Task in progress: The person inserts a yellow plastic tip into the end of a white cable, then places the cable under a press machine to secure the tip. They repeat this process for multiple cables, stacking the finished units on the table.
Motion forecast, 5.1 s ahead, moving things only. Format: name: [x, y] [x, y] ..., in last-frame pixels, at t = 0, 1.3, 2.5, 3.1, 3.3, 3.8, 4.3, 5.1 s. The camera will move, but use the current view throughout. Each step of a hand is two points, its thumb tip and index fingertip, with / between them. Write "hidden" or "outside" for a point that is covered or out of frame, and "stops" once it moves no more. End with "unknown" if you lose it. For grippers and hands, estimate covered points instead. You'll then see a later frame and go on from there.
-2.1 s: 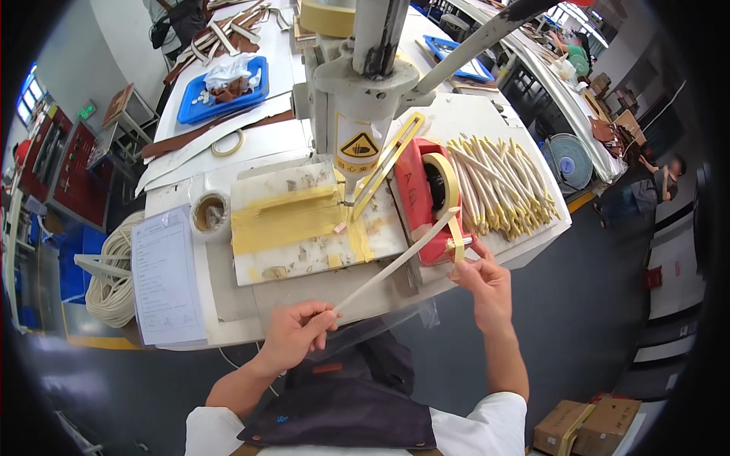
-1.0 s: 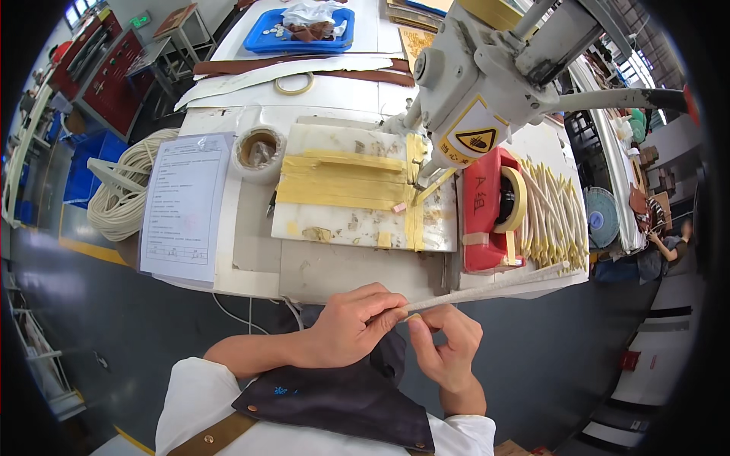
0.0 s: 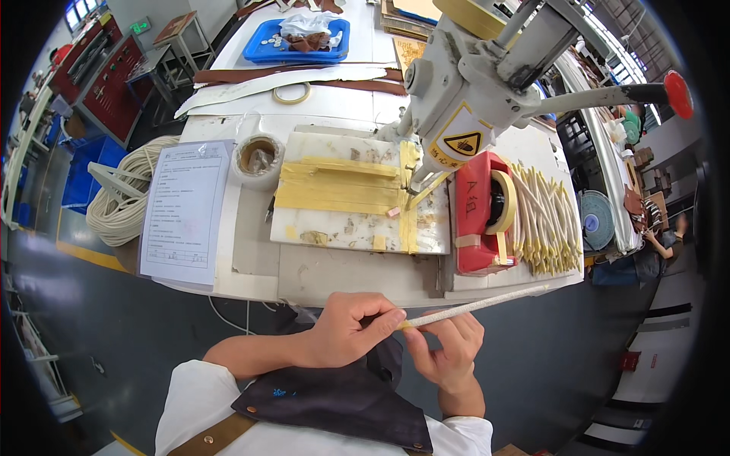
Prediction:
white cord with yellow tip: [473, 306] [483, 312] [467, 346] [477, 336] [467, 339] [464, 326] [416, 236] [396, 206]
strip of yellow masking tape: [404, 325] [419, 339] [397, 336] [407, 339] [408, 341] [397, 354] [376, 253] [396, 206]
left hand: [398, 318]/[398, 322] [411, 339]/[405, 361] [392, 339]/[389, 346] [398, 361]/[398, 342] [397, 356]/[397, 337] [391, 342]/[382, 372] [313, 289]/[310, 271] [335, 239]/[348, 223]
right hand: [409, 328]/[422, 327] [414, 323]/[420, 319] [405, 332]/[402, 325] [411, 360]/[415, 323] [399, 360]/[401, 341] [419, 366]/[409, 360] [427, 229]/[414, 224] [427, 182]/[437, 177]

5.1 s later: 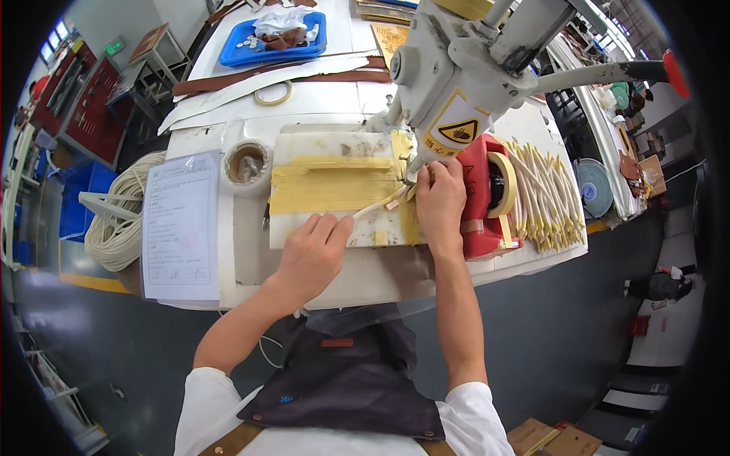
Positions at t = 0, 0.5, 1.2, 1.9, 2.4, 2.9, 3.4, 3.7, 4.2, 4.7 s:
white cord with yellow tip: [394, 197] [394, 196] [394, 197] [414, 187] [409, 189] [436, 162] [436, 162] [427, 164] [438, 161] [589, 190]
white cord with yellow tip: hidden hidden hidden hidden hidden [366, 196] [329, 200] [319, 192] [301, 197] [301, 201]
press lever with red knob: [605, 73] [605, 73] [605, 73] [605, 73] [592, 139] [613, 87] [587, 71] stops
left hand: [336, 239]/[347, 221] [351, 234]/[360, 214] [361, 228]/[370, 211] [365, 223]/[374, 211] [360, 225]/[371, 213] [353, 218]/[360, 198] [327, 194]/[327, 188] [315, 191]/[314, 184] [302, 185]/[300, 176] [296, 190]/[298, 179]
right hand: [422, 169]/[432, 163] [424, 174]/[429, 165] [421, 174]/[425, 162] [548, 165]/[549, 139] [677, 243]/[657, 237] unknown

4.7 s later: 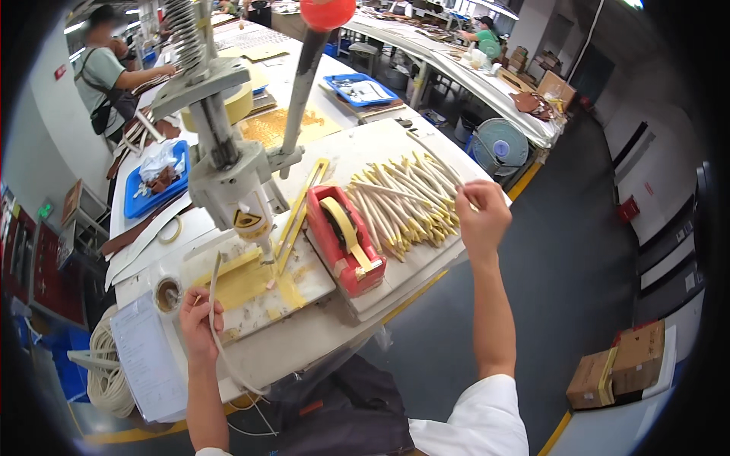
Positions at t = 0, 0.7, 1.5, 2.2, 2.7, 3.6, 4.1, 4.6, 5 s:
white cord with yellow tip: [212, 308] [270, 383] [239, 317] [239, 317] [239, 317] [245, 323] [315, 308] [346, 312] [359, 323]
strip of yellow masking tape: hidden hidden hidden hidden hidden [371, 259] [389, 280] [380, 326] [319, 368]
left hand: [204, 302]/[204, 292] [246, 401]/[242, 392] [199, 342]/[196, 336] [200, 341]/[197, 337] [199, 342]/[197, 338] [213, 364]/[218, 366] [265, 366]/[273, 365] [296, 363]/[305, 360] [310, 372]/[313, 362]
right hand: [461, 192]/[468, 192] [309, 366]/[301, 359] [288, 300]/[287, 292] [290, 297]/[286, 286] [290, 300]/[283, 286] [370, 257]/[375, 265] [395, 282]/[387, 291] [378, 328]/[382, 332] [320, 373]/[331, 370]

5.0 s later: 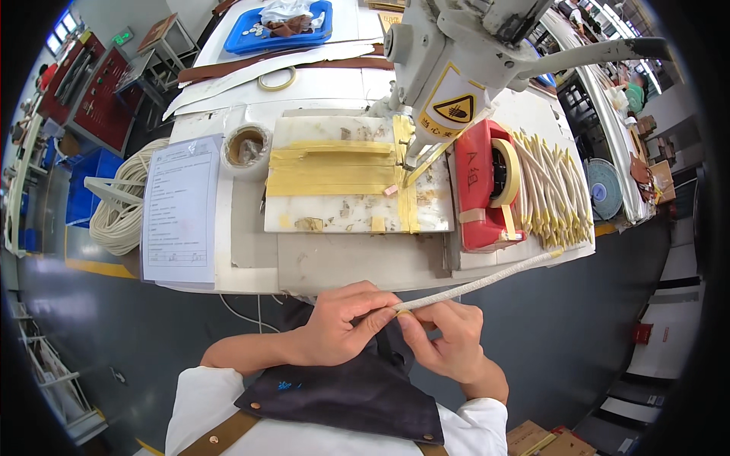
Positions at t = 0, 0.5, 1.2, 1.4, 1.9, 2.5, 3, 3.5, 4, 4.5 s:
white cord with yellow tip: [473, 285] [471, 273] [487, 302] [487, 304] [474, 317] [464, 319] [471, 358] [476, 329] [449, 312] [442, 296]
strip of yellow masking tape: [403, 312] [406, 317] [411, 324] [412, 325] [409, 322] [393, 327] [402, 338] [408, 339] [394, 326] [379, 312]
left hand: [391, 313]/[399, 303] [383, 313]/[385, 307] [402, 327]/[397, 325] [404, 331]/[401, 335] [398, 334]/[403, 339] [384, 334]/[392, 317] [394, 335]/[393, 356] [393, 346]/[397, 330] [370, 326]/[385, 317] [365, 318]/[364, 322]
right hand: [400, 317]/[414, 319] [396, 322]/[408, 310] [410, 313]/[414, 306] [410, 315]/[416, 310] [411, 313]/[426, 273] [397, 337]/[397, 322] [408, 331]/[409, 326] [406, 354]/[411, 321] [398, 326]/[392, 316] [428, 304]/[422, 285]

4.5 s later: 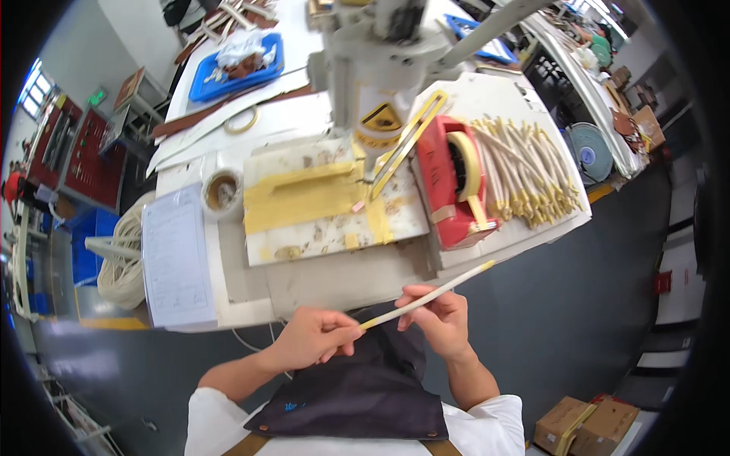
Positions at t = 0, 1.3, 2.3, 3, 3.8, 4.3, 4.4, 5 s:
white cord with yellow tip: [428, 298] [369, 188] [339, 197] [343, 196] [352, 189] [370, 170] [362, 175] [371, 173]
press lever with red knob: [496, 25] [496, 25] [496, 25] [496, 25] [496, 25] [496, 25] [496, 25] [538, 36]
strip of yellow masking tape: [368, 324] [358, 205] [365, 194] stops
left hand: [357, 331]/[359, 335] [315, 254]/[314, 247] [328, 236]/[335, 219] [337, 228]/[346, 210] [345, 228]/[351, 215] stops
right hand: [413, 308]/[404, 291] [383, 180]/[400, 155] [394, 168]/[395, 167] [394, 169]/[393, 162] [387, 173]/[390, 166] [387, 202]/[385, 182] [418, 212]/[416, 187] unknown

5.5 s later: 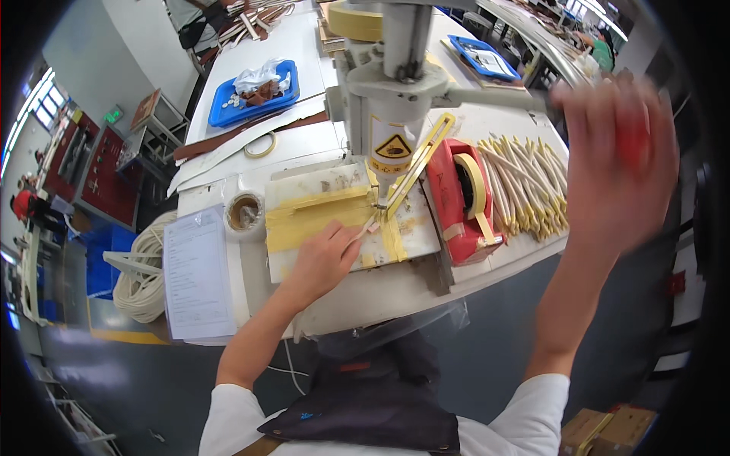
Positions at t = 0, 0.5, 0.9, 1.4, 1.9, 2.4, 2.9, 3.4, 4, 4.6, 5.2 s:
white cord with yellow tip: [399, 188] [400, 181] [409, 174] [411, 174] [578, 159] [510, 169] hidden hidden hidden hidden hidden
white cord with yellow tip: hidden [336, 230] [342, 232] [344, 228] [342, 237] [340, 236] [347, 240] [346, 343] [305, 248] [316, 250] [320, 252]
press lever with red knob: [536, 103] [509, 39] stops
left hand: [356, 244]/[359, 230] [339, 240]/[336, 222] [344, 239]/[343, 223] [343, 239]/[342, 223] [343, 244]/[343, 228] [341, 244]/[342, 228] [348, 251]/[347, 236] [339, 355]/[338, 339] [245, 264]/[243, 254] [261, 271]/[259, 263] [263, 267]/[262, 260]
right hand: [663, 121]/[627, 128] [482, 166]/[486, 128] [398, 216]/[391, 194] [399, 216]/[398, 209] [579, 210]/[586, 209] [531, 188]/[532, 181] [554, 201]/[562, 190] [371, 346]/[361, 338] [367, 249]/[372, 241] [378, 247]/[381, 241] [383, 247]/[384, 240]

